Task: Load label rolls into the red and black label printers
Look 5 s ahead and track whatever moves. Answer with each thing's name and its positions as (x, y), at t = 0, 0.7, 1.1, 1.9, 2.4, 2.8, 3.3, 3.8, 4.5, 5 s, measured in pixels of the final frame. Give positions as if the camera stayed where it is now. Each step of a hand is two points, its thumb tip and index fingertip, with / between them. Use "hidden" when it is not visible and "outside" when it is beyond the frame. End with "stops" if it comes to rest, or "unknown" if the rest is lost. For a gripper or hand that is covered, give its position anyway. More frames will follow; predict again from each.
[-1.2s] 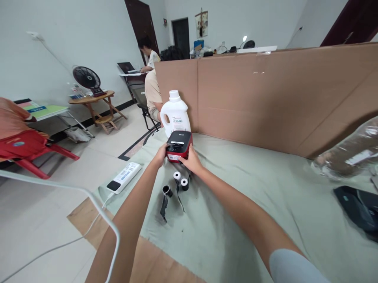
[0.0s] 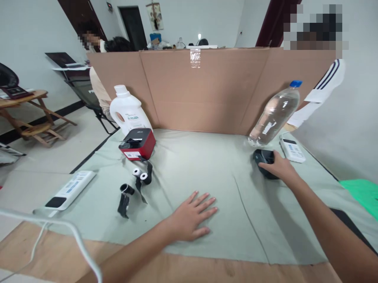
black label printer: (266, 163) (201, 173) (201, 174) (202, 172) (202, 172) (202, 172) (202, 171) (203, 170) (199, 168) (201, 165)
small label roll with curled black strip: hidden hidden hidden hidden hidden hidden (202, 164) (203, 163) (164, 147) (164, 153)
left hand: (210, 233)/(220, 209) (204, 241)/(215, 225) (187, 170)/(190, 169) (193, 167)/(190, 167) (192, 167)/(190, 168) (192, 165)/(191, 169) stops
right hand: (256, 162)/(270, 153) (192, 166)/(208, 153) (208, 160)/(207, 154) (211, 161)/(209, 155) (211, 163)/(210, 155) (210, 163)/(207, 154) (209, 151)/(211, 150) (205, 165)/(204, 163) (162, 148)/(164, 147) (143, 177)/(146, 171)

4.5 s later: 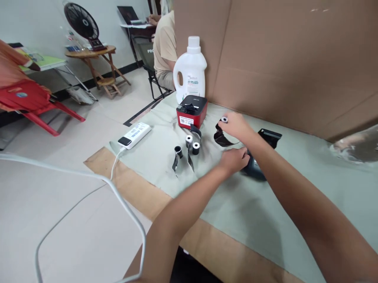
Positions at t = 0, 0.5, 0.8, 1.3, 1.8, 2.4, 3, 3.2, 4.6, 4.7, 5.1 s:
black label printer: (260, 160) (265, 156) (265, 156) (265, 156) (265, 156) (265, 156) (268, 159) (273, 161) (264, 164) (265, 166) (268, 161)
white-ended roll of black labels: (196, 147) (196, 146) (213, 143) (273, 142) (275, 155) (268, 153) (277, 155) (277, 155) hidden hidden hidden
small label roll with curled black strip: (223, 123) (218, 130) stops
right hand: (221, 124)/(222, 123) (196, 147)/(198, 142) (216, 148)/(211, 143) (276, 150)/(280, 140) (276, 156)/(272, 150) (270, 156)/(266, 151) (285, 136)/(280, 134) (278, 147)/(276, 148) (265, 156)/(260, 148) (263, 154)/(263, 147) (253, 163)/(264, 148)

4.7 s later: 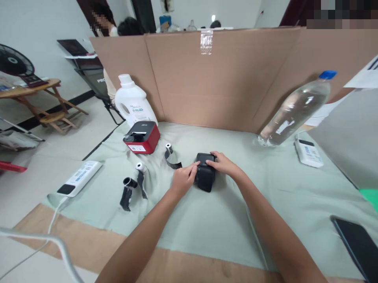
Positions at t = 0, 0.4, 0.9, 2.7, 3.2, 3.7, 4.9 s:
red and black label printer: (142, 138) (142, 138) (142, 138) (142, 138) (140, 135) (179, 136) (202, 160)
black label printer: (205, 171) (205, 167) (285, 169) (289, 168) stops
left hand: (195, 166)/(199, 163) (181, 162)/(181, 157) (165, 153)/(164, 148) (119, 144)/(120, 143) (127, 135)/(132, 134) unknown
right hand: (205, 160)/(208, 152) (199, 170)/(205, 155) (276, 161)/(290, 154) (197, 160)/(195, 155) (136, 150)/(150, 134) (170, 155)/(190, 128) (198, 178)/(215, 155)

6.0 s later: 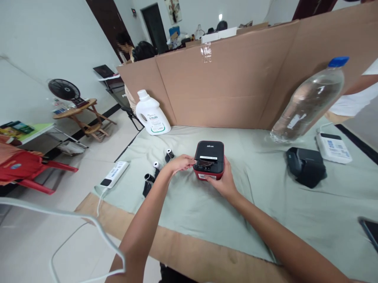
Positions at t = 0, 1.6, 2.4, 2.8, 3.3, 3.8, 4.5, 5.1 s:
white-ended roll of black labels: (157, 166) (157, 166) (157, 166) (160, 161) (208, 149) (209, 150) (209, 154) (208, 158)
left hand: (203, 164)/(190, 165) (154, 149)/(149, 148) (151, 167)/(150, 163) (164, 162)/(162, 153) (209, 153)/(204, 136) (200, 146)/(200, 140) (210, 173)/(211, 165) (204, 167)/(204, 172)
right hand: (205, 175)/(220, 154) (206, 175)/(219, 153) (206, 175)/(219, 154) (208, 175)/(214, 157) (211, 151)/(207, 142) (212, 149)/(211, 146) (212, 155)/(211, 155) (222, 137)/(219, 138)

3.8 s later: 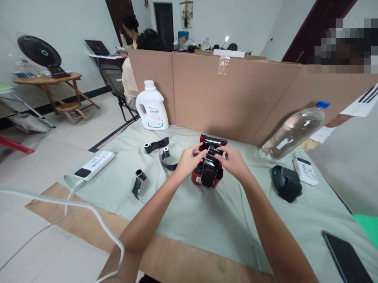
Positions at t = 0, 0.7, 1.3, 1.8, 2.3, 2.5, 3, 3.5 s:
white-ended roll of black labels: (212, 155) (210, 159) (210, 162) hidden hidden hidden hidden hidden
label roll with long black strip: (148, 148) (148, 148) (148, 148) (148, 148) (148, 148) (147, 147) (143, 163) (152, 171)
left hand: (206, 150)/(204, 143) (210, 178)/(211, 170) (206, 171)/(204, 176) (203, 162)/(197, 167) (199, 156)/(192, 161) (172, 142)/(169, 144) (152, 161)/(149, 160) (197, 157)/(199, 157)
right hand: (215, 155)/(213, 152) (210, 160)/(209, 160) (225, 145)/(221, 146) (221, 165)/(223, 155) (223, 166)/(222, 157) (227, 165)/(223, 158) (224, 165)/(221, 159) (217, 179)/(221, 163)

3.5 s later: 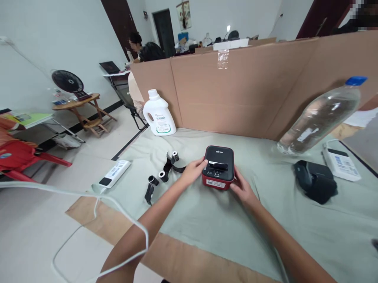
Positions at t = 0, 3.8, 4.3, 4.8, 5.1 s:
red and black label printer: (218, 167) (159, 142) stops
black label printer: (315, 181) (315, 181) (313, 179) (277, 172) (226, 166)

